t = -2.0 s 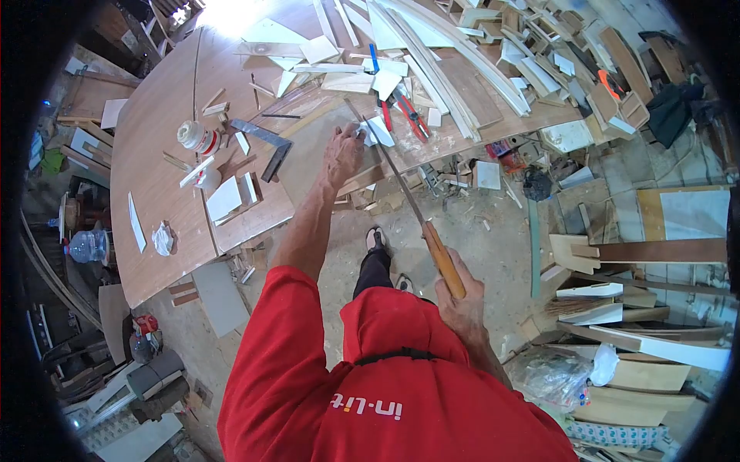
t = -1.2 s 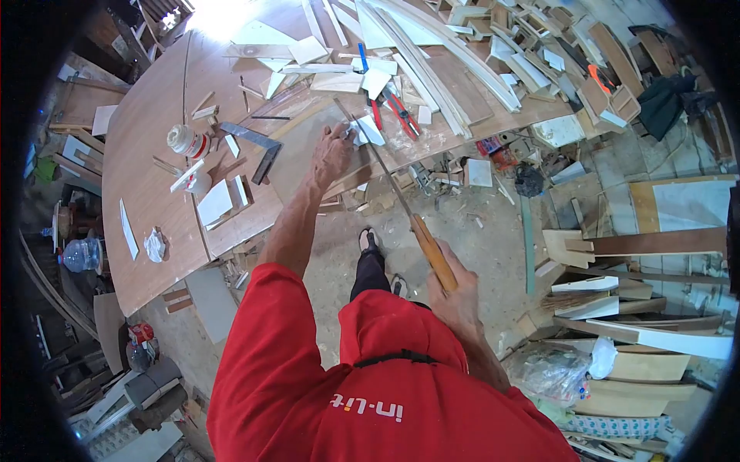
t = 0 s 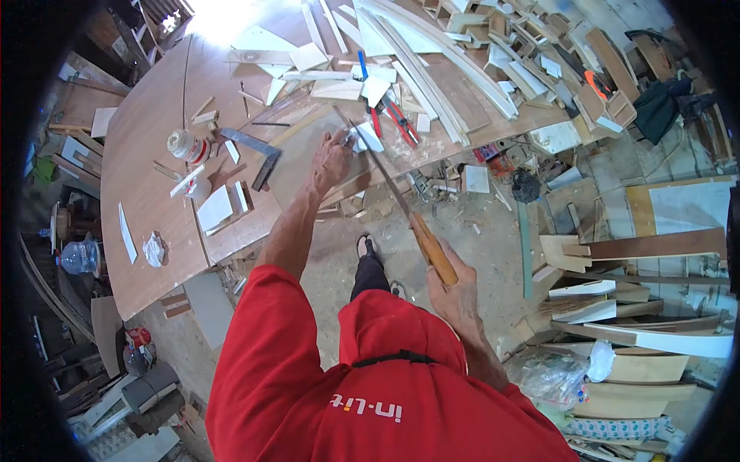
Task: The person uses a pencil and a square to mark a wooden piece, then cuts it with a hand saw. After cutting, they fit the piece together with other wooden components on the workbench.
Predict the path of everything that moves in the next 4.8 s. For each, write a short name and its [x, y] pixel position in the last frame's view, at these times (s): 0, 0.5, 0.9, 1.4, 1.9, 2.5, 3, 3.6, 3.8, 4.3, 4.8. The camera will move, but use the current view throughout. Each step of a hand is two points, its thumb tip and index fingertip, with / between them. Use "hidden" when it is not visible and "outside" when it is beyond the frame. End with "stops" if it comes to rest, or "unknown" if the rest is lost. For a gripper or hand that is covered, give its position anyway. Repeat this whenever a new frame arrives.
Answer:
hand saw with wooden handle: [404, 204] [421, 234] [412, 231] [416, 218] [451, 154] [403, 94] [378, 75] [391, 67] [407, 83] [412, 181] [409, 207]
small notched pale wooden piece: [365, 137] [366, 140] [364, 139] [360, 127] [354, 111] [365, 116] [353, 122] [342, 127] [342, 121] [357, 137] [356, 141]
left hand: [346, 161]/[349, 145] [350, 158]/[355, 141] [350, 153]/[349, 131] [318, 137]/[318, 123] [338, 134]/[331, 92] [360, 155]/[337, 106] [371, 156]/[319, 110] [330, 131]/[335, 124] [331, 128]/[331, 118] [348, 143]/[342, 140] [347, 141]/[341, 134]
right hand: [435, 273]/[436, 238] [452, 308]/[457, 272] [441, 306]/[450, 280] [462, 305]/[462, 284] [461, 236]/[474, 212] [402, 155]/[419, 136] [373, 130]/[396, 110] [396, 119]/[413, 96] [433, 144]/[445, 124] [446, 250]/[452, 227] [445, 273]/[449, 252]

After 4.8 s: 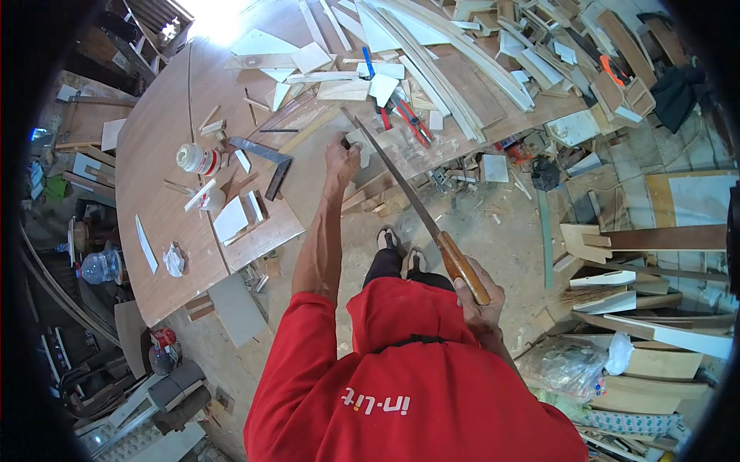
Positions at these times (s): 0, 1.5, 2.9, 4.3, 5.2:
hand saw with wooden handle: [423, 215] [425, 214] [422, 211] [423, 219] [404, 213]
right hand: [460, 282]/[464, 260] [465, 284]/[465, 265] [456, 279]/[460, 257] [450, 277]/[455, 253] [436, 263]/[436, 242]

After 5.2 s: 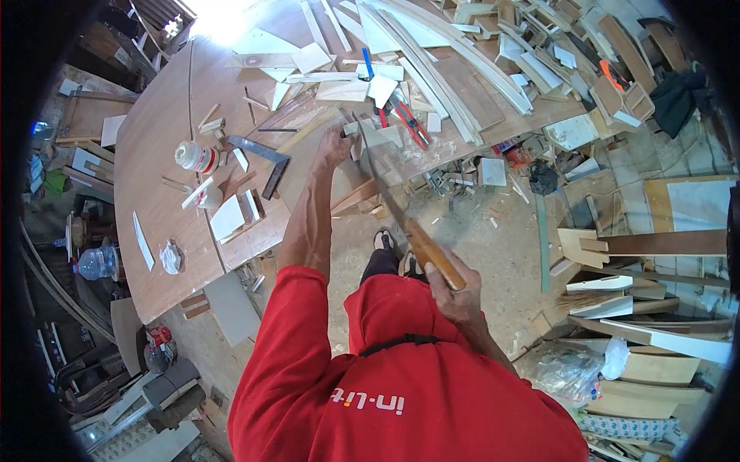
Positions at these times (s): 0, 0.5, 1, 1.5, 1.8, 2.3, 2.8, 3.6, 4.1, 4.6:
hand saw with wooden handle: [400, 214] [412, 215] [408, 210] [414, 213] [410, 202] [418, 216] [424, 218] [457, 176] [431, 176] [410, 200]
small notched pale wooden piece: [370, 135] [372, 137] [370, 136] [369, 135] [368, 132] [370, 134] [370, 129] [354, 136] [344, 141] [354, 133]
left hand: [356, 134]/[349, 130] [356, 135]/[350, 135] [353, 135]/[349, 132] [354, 136]/[347, 135] [353, 136]/[346, 135] [352, 138]/[348, 131] [352, 136]/[349, 128] [305, 109]/[300, 98] [351, 168]/[340, 146] [353, 161]/[350, 147]
right hand: [431, 264]/[432, 243] [441, 268]/[444, 243] [434, 267]/[436, 246] [440, 267]/[441, 244] [435, 257]/[436, 233] [447, 269]/[446, 243] [454, 279]/[453, 255] [491, 264]/[498, 233] [463, 251]/[470, 224] [436, 269]/[444, 245]

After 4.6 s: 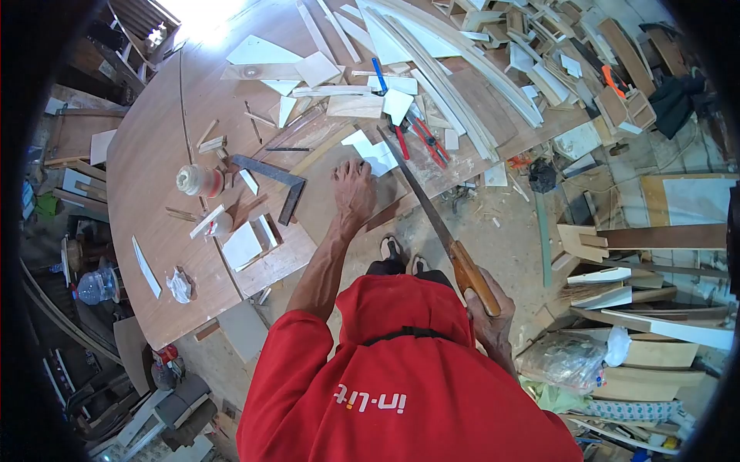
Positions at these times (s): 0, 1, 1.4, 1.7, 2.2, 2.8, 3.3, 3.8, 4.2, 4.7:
hand saw with wooden handle: [441, 228] [449, 248] [447, 248] [449, 252] [444, 247] stops
right hand: [469, 293]/[474, 270] [475, 306]/[480, 284] [475, 310]/[481, 287] [479, 308]/[484, 284] [474, 306]/[477, 282] [476, 300]/[478, 275] [477, 293]/[477, 270] [475, 297]/[476, 273] [471, 296]/[476, 271] [469, 294]/[476, 266]

